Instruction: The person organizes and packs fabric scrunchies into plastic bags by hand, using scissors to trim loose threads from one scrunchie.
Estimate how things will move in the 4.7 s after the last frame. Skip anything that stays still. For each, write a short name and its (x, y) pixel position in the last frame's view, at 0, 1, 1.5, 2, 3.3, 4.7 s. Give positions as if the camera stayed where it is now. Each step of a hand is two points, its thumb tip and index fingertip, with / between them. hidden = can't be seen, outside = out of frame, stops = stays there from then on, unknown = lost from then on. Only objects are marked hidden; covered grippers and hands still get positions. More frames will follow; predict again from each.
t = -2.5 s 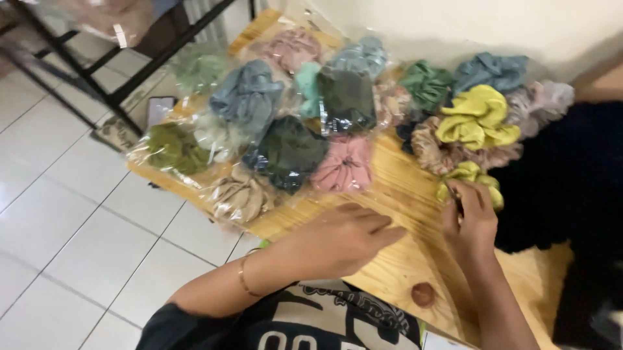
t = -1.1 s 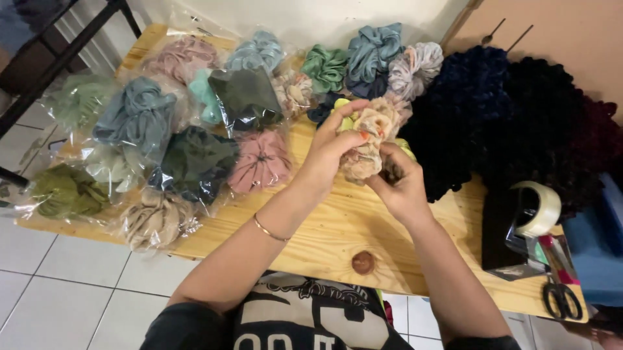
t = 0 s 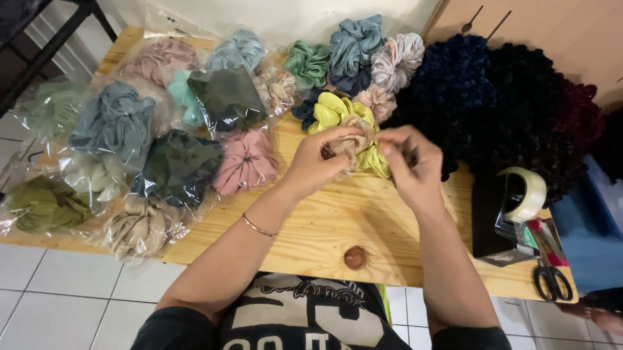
small black thread snips: (409, 154) (389, 159) (391, 159) (382, 157) (380, 158) (375, 159)
left hand: (345, 156)/(363, 127) (352, 155)/(359, 126) (351, 144)/(353, 135) (351, 150)/(356, 134) (353, 147)/(356, 119) (344, 148)/(350, 120)
right hand: (382, 143)/(377, 135) (373, 151)/(356, 140) (382, 151)/(360, 144) (364, 153)/(354, 142) (368, 152)/(355, 145) (359, 153)/(347, 136)

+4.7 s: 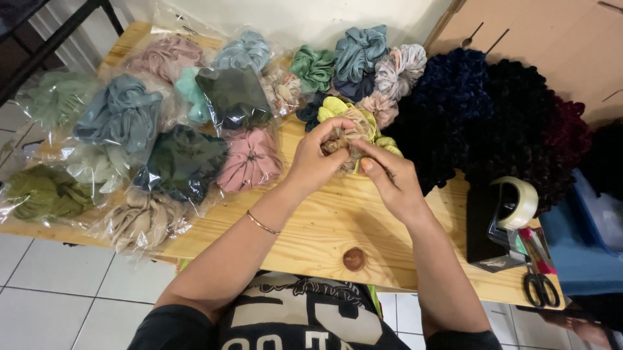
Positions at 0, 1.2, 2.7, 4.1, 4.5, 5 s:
beige floral scrunchie: (348, 142) (348, 141) (349, 145) (351, 142) (349, 145) (348, 155)
right hand: (364, 157)/(353, 140) (365, 155)/(357, 146) (365, 155)/(358, 145) (374, 153)/(365, 145) (367, 158)/(359, 152) (372, 160)/(364, 144)

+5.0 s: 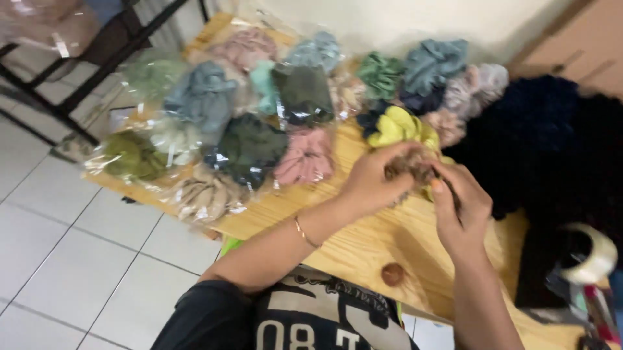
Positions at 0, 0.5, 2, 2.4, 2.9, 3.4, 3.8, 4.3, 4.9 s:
beige floral scrunchie: (411, 170) (156, 188) (88, 150) (139, 248) (171, 216) (150, 199) (156, 175) (82, 178) (376, 170)
small black thread snips: (451, 194) (271, 100) outside (290, 69) (277, 140) (265, 105) (255, 74) (335, 77) (421, 201)
bagged light green scrunchie: (154, 78) (154, 78) (169, 3) (265, 84) (263, 99) stops
bagged olive green scrunchie: (133, 155) (133, 155) (133, 155) (133, 155) (133, 155) (125, 130) (131, 104) stops
left hand: (415, 178)/(423, 144) (140, 197)/(166, 153) (63, 162)/(86, 132) (121, 244)/(163, 225) (150, 211)/(179, 181) (114, 190)/(107, 154) (131, 157)/(140, 119) (47, 182)/(65, 123) (371, 176)/(374, 143)
right hand: (438, 180)/(431, 163) (250, 104)/(239, 84) (171, 9)/outside (263, 91)/(266, 55) (262, 150)/(259, 98) (166, 120)/(121, 104) (247, 82)/(230, 52) (316, 86)/(304, 57) (406, 191)/(389, 185)

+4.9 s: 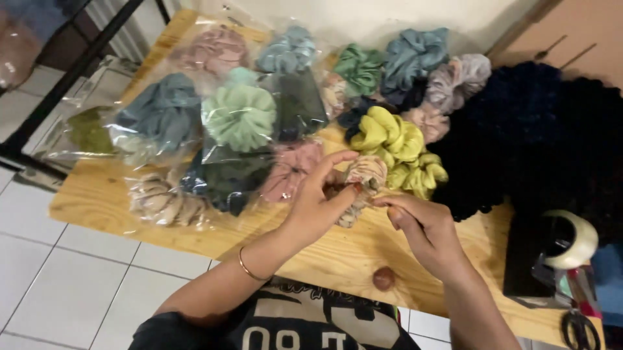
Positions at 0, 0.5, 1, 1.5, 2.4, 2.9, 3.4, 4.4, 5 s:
beige floral scrunchie: (360, 185) (376, 188) (370, 188) (374, 194) (378, 192) (376, 181) (370, 185) stops
small black thread snips: (409, 216) (407, 220) (406, 204) (408, 205) (411, 205) (409, 210) (413, 212) (438, 206) (411, 210)
left hand: (356, 192)/(356, 156) (372, 181)/(374, 157) (377, 193)/(379, 153) (379, 197)/(388, 154) (377, 204)/(393, 158) (380, 207)/(391, 151) (370, 192)/(380, 148) (367, 191)/(379, 148) (362, 176)/(375, 144)
right hand: (393, 206)/(374, 200) (390, 212)/(378, 191) (400, 199)/(381, 191) (397, 201)/(387, 178) (401, 199)/(386, 181) (395, 203)/(381, 193) (397, 206)/(386, 188) (436, 199)/(414, 182) (395, 203)/(382, 185)

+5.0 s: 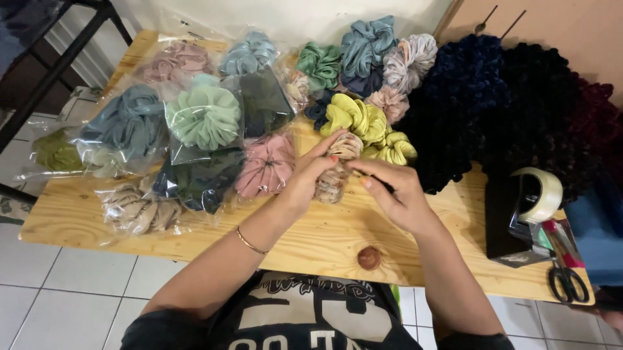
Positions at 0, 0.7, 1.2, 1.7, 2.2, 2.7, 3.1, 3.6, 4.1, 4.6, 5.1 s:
left hand: (330, 158)/(339, 127) (336, 170)/(341, 126) (340, 176)/(346, 131) (338, 163)/(343, 127) (337, 171)/(348, 132) (338, 171)/(347, 128) (333, 169)/(337, 125) (338, 164)/(345, 133) (337, 168)/(348, 135) (342, 159)/(349, 135) (339, 164)/(342, 131)

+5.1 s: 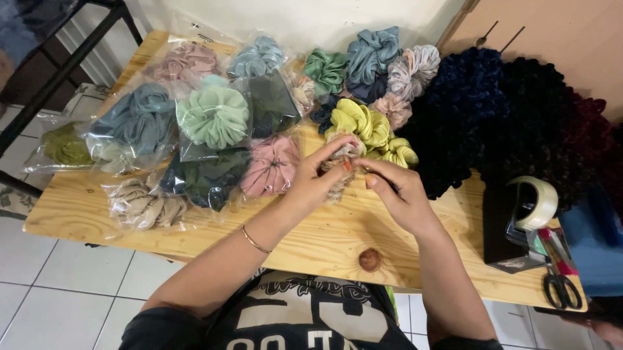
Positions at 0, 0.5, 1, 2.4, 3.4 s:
small black thread snips: (386, 181) (389, 182) (398, 177) (381, 186) (380, 186)
left hand: (345, 166)/(349, 134) (345, 176)/(357, 140) (338, 174)/(350, 140) (351, 182)/(362, 149) (352, 180)/(362, 149)
right hand: (367, 173)/(355, 159) (371, 171)/(359, 161) (387, 169)/(382, 161) (366, 179)/(354, 166) (363, 181)/(355, 171)

